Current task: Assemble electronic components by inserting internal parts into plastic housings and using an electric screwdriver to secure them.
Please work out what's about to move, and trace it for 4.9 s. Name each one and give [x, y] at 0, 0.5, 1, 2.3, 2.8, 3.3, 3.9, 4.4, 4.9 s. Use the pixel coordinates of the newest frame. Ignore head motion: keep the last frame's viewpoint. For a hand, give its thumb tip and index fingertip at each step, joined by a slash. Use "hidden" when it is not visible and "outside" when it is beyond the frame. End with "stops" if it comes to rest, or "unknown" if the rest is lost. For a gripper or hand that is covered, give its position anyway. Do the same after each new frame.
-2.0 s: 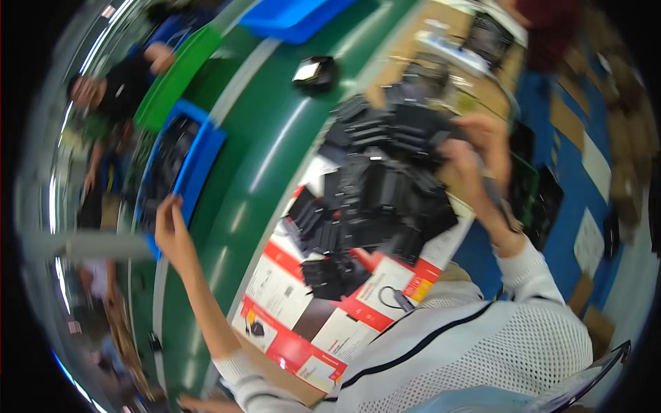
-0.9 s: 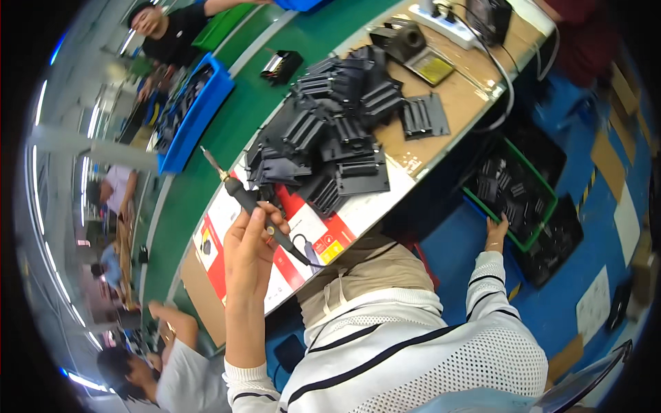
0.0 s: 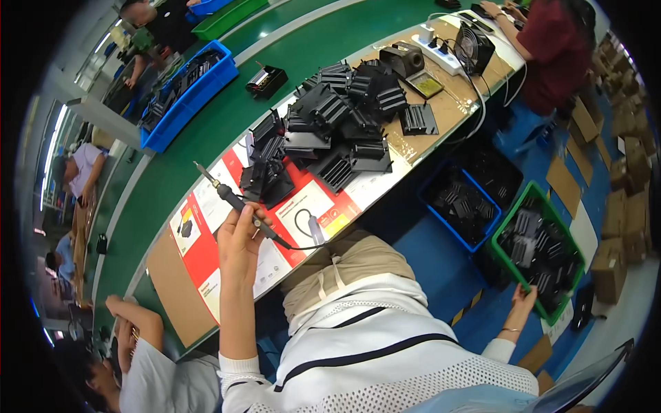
soldering iron: [240, 204] [225, 227] [240, 229] [238, 164] [260, 122] [259, 162] [218, 194] [218, 181] [225, 185]
green bin of black parts: [538, 251] [572, 84] [192, 51] [142, 113] [142, 113] hidden hidden hidden hidden
black housing with wires: [266, 82] [266, 82] [266, 82] [266, 82] [216, 144] [218, 217] [244, 244] [248, 241] [253, 240]
black battery holder plate: hidden [255, 184] [255, 184] [255, 184] [255, 184] [260, 190] [231, 223] [225, 220] [226, 220]
left hand: [247, 211]/[256, 207] [241, 234]/[248, 230] [250, 234]/[255, 228] [240, 162]/[258, 165] [210, 153]/[203, 147] [205, 241]/[206, 233] [202, 266]/[199, 255] [206, 248]/[206, 239] [209, 240]/[209, 238]
right hand: [524, 271]/[530, 271] [599, 171]/[597, 169] [201, 24]/[214, 25] [262, 195]/[254, 155] [261, 162]/[251, 141] [272, 193]/[261, 183] [234, 217]/[221, 210] [228, 204]/[216, 190] [233, 203]/[218, 196]

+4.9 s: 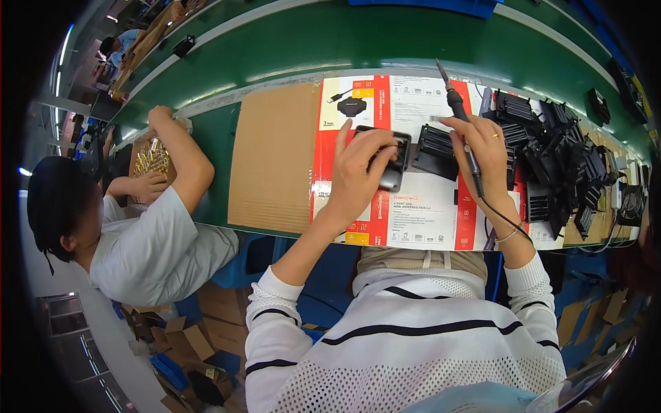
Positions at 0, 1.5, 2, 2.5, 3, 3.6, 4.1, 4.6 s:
soldering iron: [461, 119] [495, 175] [493, 183] [489, 183] [484, 188] [492, 187] [485, 189] [492, 182]
black housing with wires: [384, 159] [382, 195] stops
black battery holder plate: [436, 152] [443, 176] stops
left hand: [386, 147]/[389, 144] [415, 162]/[414, 165] stops
right hand: [449, 139]/[444, 120] [475, 174]/[477, 160] [468, 177]/[471, 171] [465, 176]/[468, 169] [467, 185]/[467, 175] [472, 182]/[476, 170] [468, 184]/[469, 173] [475, 177]/[478, 164]

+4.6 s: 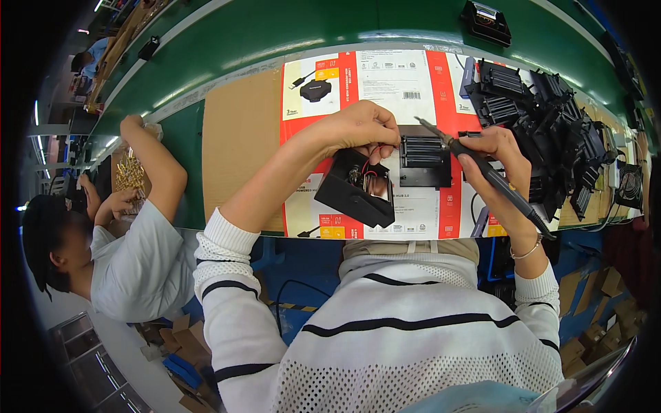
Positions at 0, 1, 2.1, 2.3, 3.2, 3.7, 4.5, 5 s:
soldering iron: [479, 167] [455, 146] [452, 157] [447, 156] [492, 201] [488, 201] [487, 202] [494, 206]
black housing with wires: [356, 185] [360, 180] [469, 197] [467, 201] [452, 195] stops
black battery holder plate: [424, 161] [423, 160] [429, 141] [424, 143] [430, 149] stops
right hand: [460, 161]/[462, 147] [443, 165]/[432, 132] [444, 165]/[441, 152] [439, 169]/[435, 160] [479, 195]/[478, 177] [475, 196]/[472, 181] [470, 199]/[470, 185] [481, 201]/[482, 181]

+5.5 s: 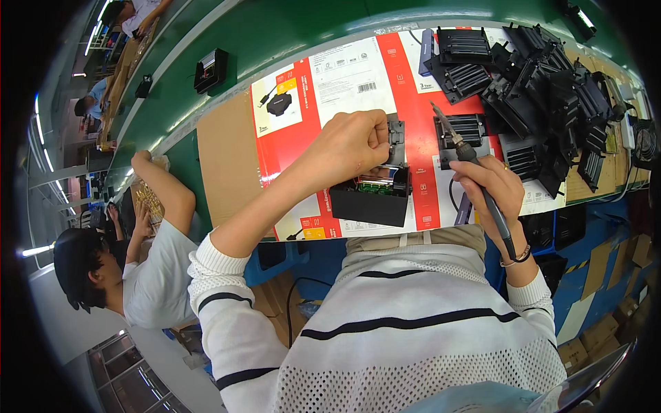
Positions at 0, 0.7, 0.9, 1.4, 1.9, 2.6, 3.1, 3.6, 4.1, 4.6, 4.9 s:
soldering iron: [476, 173] [445, 144] [432, 147] [414, 148] [413, 137] [400, 142] [391, 148] [402, 145] [453, 150] [471, 159] [427, 143]
black housing with wires: [371, 195] [158, 100] stops
black battery holder plate: [393, 139] [208, 39] [188, 55] [188, 55] [188, 55] [188, 55] [188, 55] [188, 55] hidden hidden hidden
black housing with wires: [211, 71] [199, 79] [198, 79] [197, 88] [273, 149] [262, 182] [272, 185] [242, 194] [281, 209] [314, 162] [299, 165]
black battery holder plate: [462, 137] [455, 133] [446, 132] [405, 152] [393, 152] [391, 155] [391, 155] [391, 155] [412, 154] [424, 150] [417, 156]
left hand: [381, 151]/[376, 150] [201, 51]/[196, 57] [199, 80]/[194, 88] [199, 91]/[192, 90] [317, 130]/[319, 114] [356, 180]/[360, 172] [369, 171]/[369, 166] [338, 170]/[349, 166] [380, 147]/[374, 152] [398, 139]/[392, 142] [397, 145]/[392, 145]
right hand: [459, 182]/[454, 162] [442, 168]/[424, 144] [429, 173]/[410, 146] [410, 175]/[391, 142] [404, 169]/[386, 135] [395, 166]/[377, 145] [384, 173]/[366, 150] [392, 167]/[378, 145] [443, 158]/[434, 134] [453, 162]/[455, 141] [426, 150]/[416, 137]

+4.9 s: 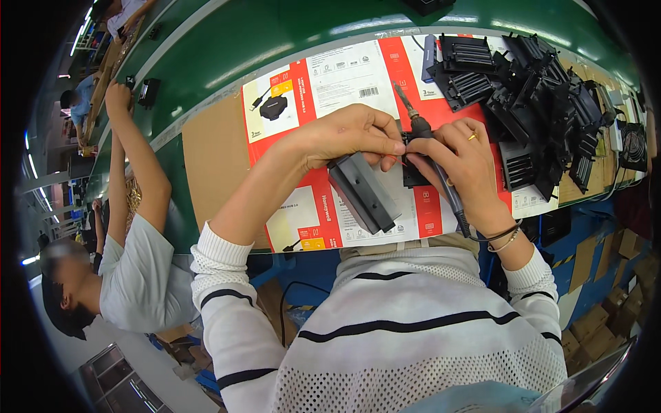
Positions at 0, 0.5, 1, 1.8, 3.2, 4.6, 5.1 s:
soldering iron: [431, 150] [469, 156] [487, 171] [477, 177] [486, 175] [496, 150] [491, 162]
left hand: [402, 152]/[396, 152] [395, 141]/[393, 145] stops
right hand: [429, 157]/[421, 144] [455, 158]/[455, 145] [470, 165]/[464, 156] [464, 177]/[454, 165] [466, 174]/[459, 161] [466, 140]/[472, 147] [462, 154]/[466, 148]

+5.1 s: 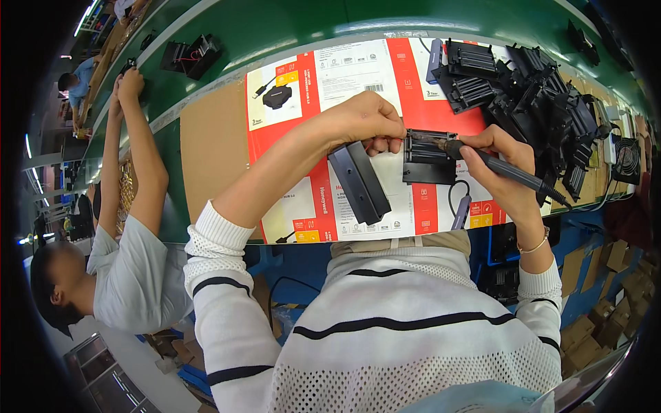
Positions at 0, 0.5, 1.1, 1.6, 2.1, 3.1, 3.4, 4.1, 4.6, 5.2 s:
soldering iron: [490, 163] [495, 162] [483, 174] [468, 156] [448, 147] [490, 193] [489, 192] [492, 191] [491, 191] [498, 189]
black housing with wires: hidden [358, 183] [354, 185] [356, 183] [355, 191] [389, 181] stops
black battery holder plate: [430, 157] [430, 157] [430, 157] [430, 158] [423, 154] [435, 140] stops
right hand: [462, 154]/[466, 148] [469, 158]/[472, 147] [462, 164]/[466, 148] [455, 164]/[449, 145] [440, 163]/[429, 131] [485, 189]/[484, 169] stops

